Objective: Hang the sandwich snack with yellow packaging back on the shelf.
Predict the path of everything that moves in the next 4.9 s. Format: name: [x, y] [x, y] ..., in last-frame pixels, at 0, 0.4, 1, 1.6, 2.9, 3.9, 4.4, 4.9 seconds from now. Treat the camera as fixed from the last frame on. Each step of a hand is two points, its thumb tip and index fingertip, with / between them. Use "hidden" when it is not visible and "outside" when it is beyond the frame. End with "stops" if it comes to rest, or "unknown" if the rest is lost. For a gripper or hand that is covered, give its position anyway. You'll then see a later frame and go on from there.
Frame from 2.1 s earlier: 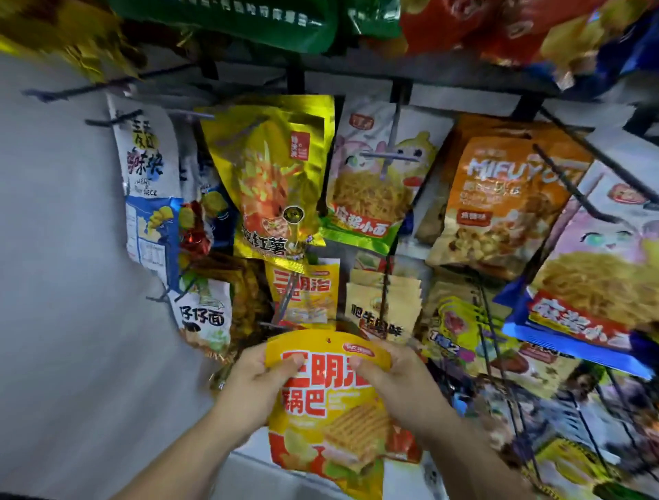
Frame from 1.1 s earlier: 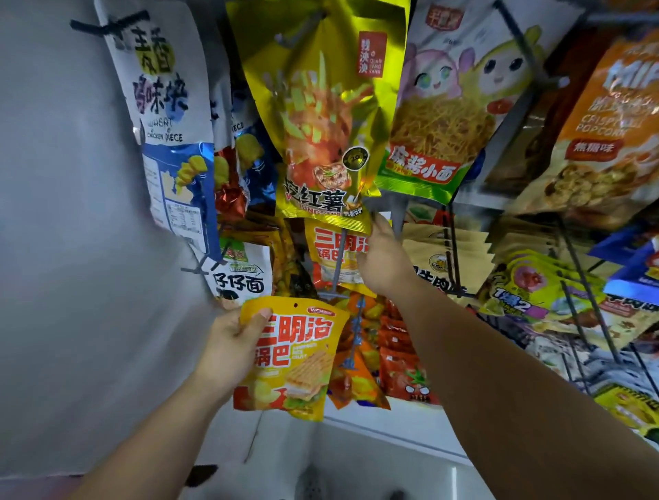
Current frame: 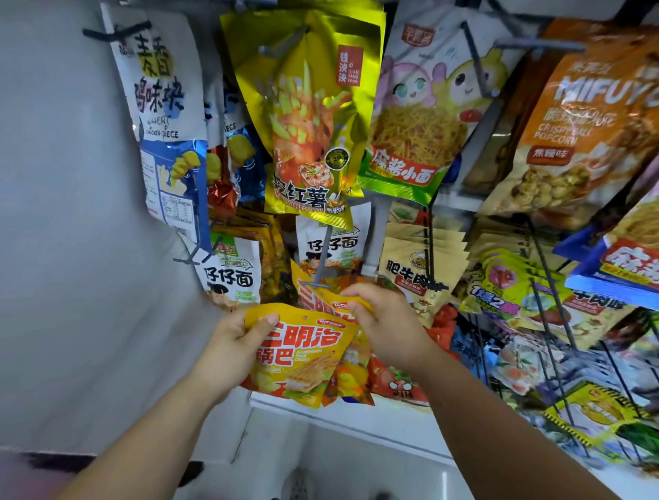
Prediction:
yellow sandwich snack packet: [297, 354] [321, 376] [298, 363] [268, 348] [319, 410] [175, 401] [166, 402] [168, 407]
yellow sandwich snack packet with white sticker: [327, 299] [297, 304] [305, 303] [311, 303] hidden hidden hidden hidden
white noodle snack packet: [333, 242] [333, 242] [333, 242] [322, 246] [308, 330] [182, 332] [177, 334] [182, 340]
white noodle snack packet: [229, 272] [229, 272] [229, 272] [229, 272] [229, 272] [231, 275] [227, 278] [219, 307]
left hand: [273, 313]/[282, 313] [286, 319]/[298, 321] [275, 314]/[278, 316] [249, 308]/[252, 306] [290, 359]/[284, 363] [142, 356]/[120, 380] [139, 356]/[115, 380] [141, 361]/[120, 382]
right hand: [349, 300]/[338, 295] [355, 314]/[347, 326] [359, 274]/[351, 270] [345, 231]/[345, 202] [342, 334]/[343, 337] [242, 253]/[262, 248] [232, 265]/[240, 267] [233, 294]/[233, 295]

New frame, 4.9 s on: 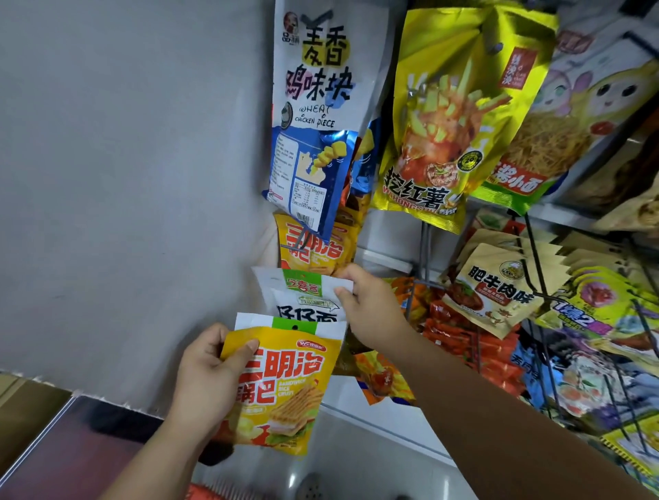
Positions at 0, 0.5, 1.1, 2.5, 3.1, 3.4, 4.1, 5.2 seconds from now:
yellow sandwich snack packet: [278, 389] [351, 374] [399, 371] [296, 342] [319, 358] [345, 363] [361, 344] [345, 326]
white noodle snack packet: [290, 325] [360, 305] [494, 367] [355, 333] [390, 341] [417, 332] [457, 367] [389, 357]
white noodle snack packet: [304, 296] [382, 296] hidden hidden hidden hidden hidden hidden
left hand: [253, 341]/[235, 359] [322, 320]/[308, 330] [373, 323]/[367, 327] [277, 297]/[274, 283] [310, 315]/[318, 298] [336, 302]/[366, 288] [339, 289]/[336, 261] [368, 300]/[374, 284]
right hand: [337, 285]/[335, 286] [423, 312]/[406, 319] [496, 322]/[492, 317] [328, 294]/[334, 304] [407, 320]/[406, 304] [436, 313]/[435, 315] [453, 336]/[453, 345] [430, 314]/[424, 316]

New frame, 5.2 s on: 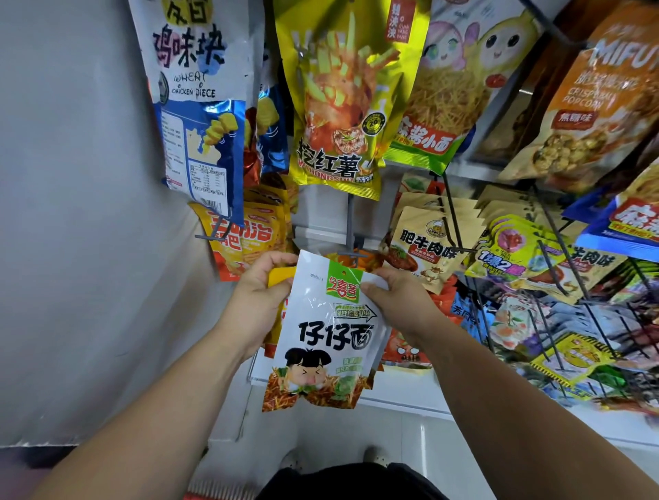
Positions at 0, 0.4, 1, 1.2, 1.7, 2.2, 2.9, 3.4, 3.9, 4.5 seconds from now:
yellow sandwich snack packet: [276, 309] [257, 325] [238, 363] [237, 361] [229, 350] [233, 343] [241, 327] [258, 321] [278, 323] [271, 326]
white noodle snack packet: [324, 332] [328, 325] [348, 301] [341, 312] [344, 284] [343, 278] [343, 234] [346, 225] stops
white noodle snack packet: hidden [273, 336] [281, 346] [274, 345] [272, 341] [275, 340] [289, 319] [312, 319] [336, 319] [346, 285]
left hand: [297, 279]/[300, 262] [259, 289]/[263, 256] [230, 310]/[240, 277] [229, 315]/[240, 283] [225, 311]/[234, 279] [229, 307]/[240, 280] [242, 287]/[254, 263] [258, 283]/[267, 260] [284, 277]/[288, 257] [243, 287]/[250, 268]
right hand: [363, 282]/[357, 285] [363, 269]/[356, 278] [365, 277]/[365, 276] [357, 267]/[367, 277] [364, 259]/[366, 254] [367, 255]/[369, 247] [365, 213]/[372, 211] [375, 208]/[372, 201] [349, 290]/[353, 278] [359, 267]/[363, 265]

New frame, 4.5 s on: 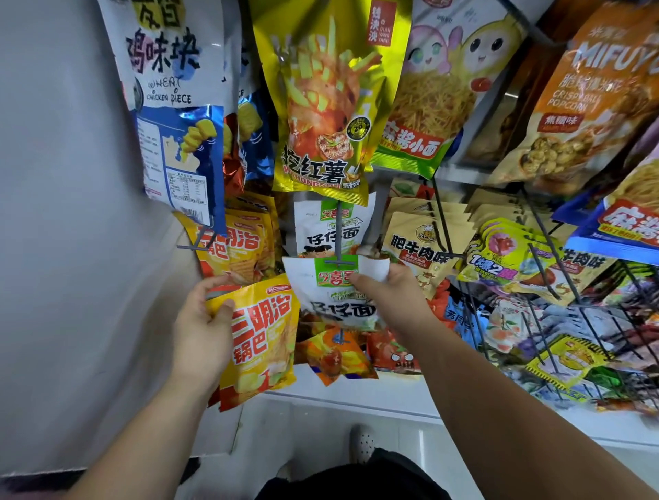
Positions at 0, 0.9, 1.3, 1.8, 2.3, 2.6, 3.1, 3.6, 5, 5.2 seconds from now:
yellow sandwich snack packet: [257, 338] [232, 364] [269, 328] [263, 329] [177, 400] [147, 411] [249, 299] [213, 289] [218, 277] [218, 278]
yellow sandwich snack packet: hidden hidden hidden hidden hidden hidden [176, 381] [180, 405] [194, 395] [192, 393]
yellow sandwich snack packet with white sticker: hidden hidden [308, 321] [276, 307] [240, 292] [211, 290] [161, 328] [164, 344] [173, 332] [176, 330]
white noodle snack packet: [336, 294] [337, 279] [336, 238] [334, 233] stops
left hand: [229, 298]/[235, 279] [213, 315]/[217, 292] [231, 301]/[236, 280] [235, 299]/[226, 275] [191, 321]/[165, 304] [166, 328]/[142, 310] [142, 336]/[126, 322] [132, 363]/[115, 350] [140, 356]/[121, 347] [141, 356]/[124, 346]
right hand: [348, 274]/[352, 273] [353, 258]/[353, 266] [349, 217]/[359, 229] [358, 243]/[369, 245] [262, 315]/[280, 325] [251, 303]/[252, 317] [298, 255]/[301, 270] [232, 258]/[234, 260] [226, 242]/[235, 248] [227, 239]/[237, 251]

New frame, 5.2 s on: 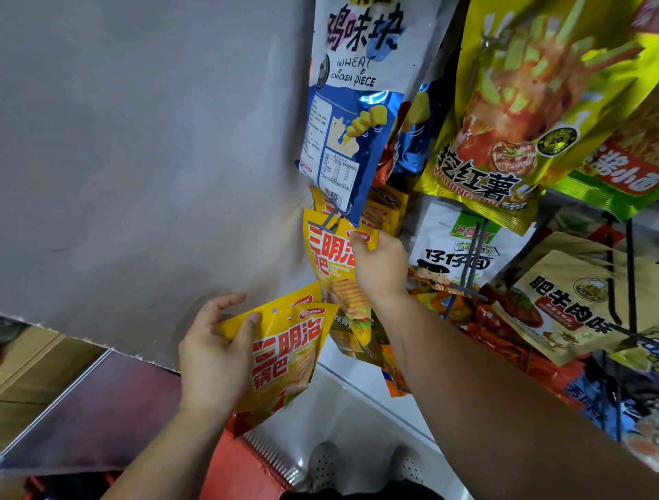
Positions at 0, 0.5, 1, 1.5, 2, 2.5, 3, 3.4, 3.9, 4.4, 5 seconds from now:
yellow sandwich snack packet: [340, 268] [350, 243] [346, 228] [346, 228] [346, 228] [346, 228] [346, 228] hidden hidden hidden hidden
yellow sandwich snack packet: [283, 361] [296, 353] [303, 351] [336, 343] [364, 298] [325, 269] [329, 267] [340, 251] [340, 234] stops
yellow sandwich snack packet with white sticker: [286, 299] [301, 296] [305, 287] [284, 333] [280, 343] [276, 350] [277, 342] [282, 336] [302, 335] [334, 317] [334, 278]
left hand: [255, 311]/[246, 298] [266, 307]/[258, 295] [275, 293]/[260, 283] [298, 287]/[278, 267] [265, 303]/[253, 310] [256, 314]/[245, 319] [254, 306]/[243, 311] [259, 302]/[248, 306] [284, 296]/[272, 300] [297, 284]/[282, 275] [305, 244]/[300, 247]
right hand: [351, 228]/[355, 240] [385, 219]/[384, 234] [374, 248]/[369, 263] [349, 301]/[349, 292] [385, 260]/[383, 261] [344, 238]/[343, 248] [351, 238]/[349, 250] [369, 215]/[370, 228] [363, 264]/[366, 270] [350, 279]/[349, 273] [358, 241]/[355, 250]

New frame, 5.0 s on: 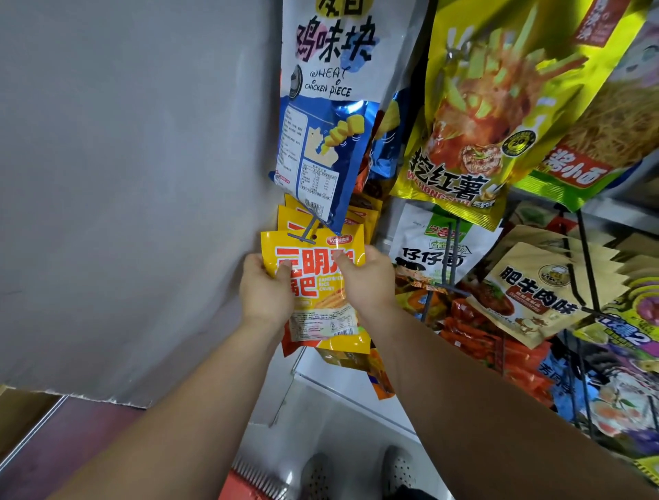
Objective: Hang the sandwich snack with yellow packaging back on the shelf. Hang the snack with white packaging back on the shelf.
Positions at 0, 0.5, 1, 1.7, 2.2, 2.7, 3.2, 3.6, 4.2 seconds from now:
yellow sandwich snack packet with white sticker: [317, 289] [316, 288] [327, 272] [317, 276] [322, 253] stops
green-edged cartoon sesame noodle bag: [608, 129] [608, 129] [608, 129] [608, 129] [608, 129] [605, 96] [593, 126] [616, 136] [609, 229]
left hand: [284, 257]/[279, 260] [284, 257]/[279, 259] [323, 275]/[311, 243] [335, 287]/[334, 274] [521, 195]/[522, 176] [648, 159]/[630, 87] [658, 119]/[616, 97] outside outside
right hand: [338, 248]/[336, 258] [337, 249]/[339, 266] [346, 231]/[363, 258] [358, 261]/[364, 258] [589, 152]/[573, 163] outside outside outside outside

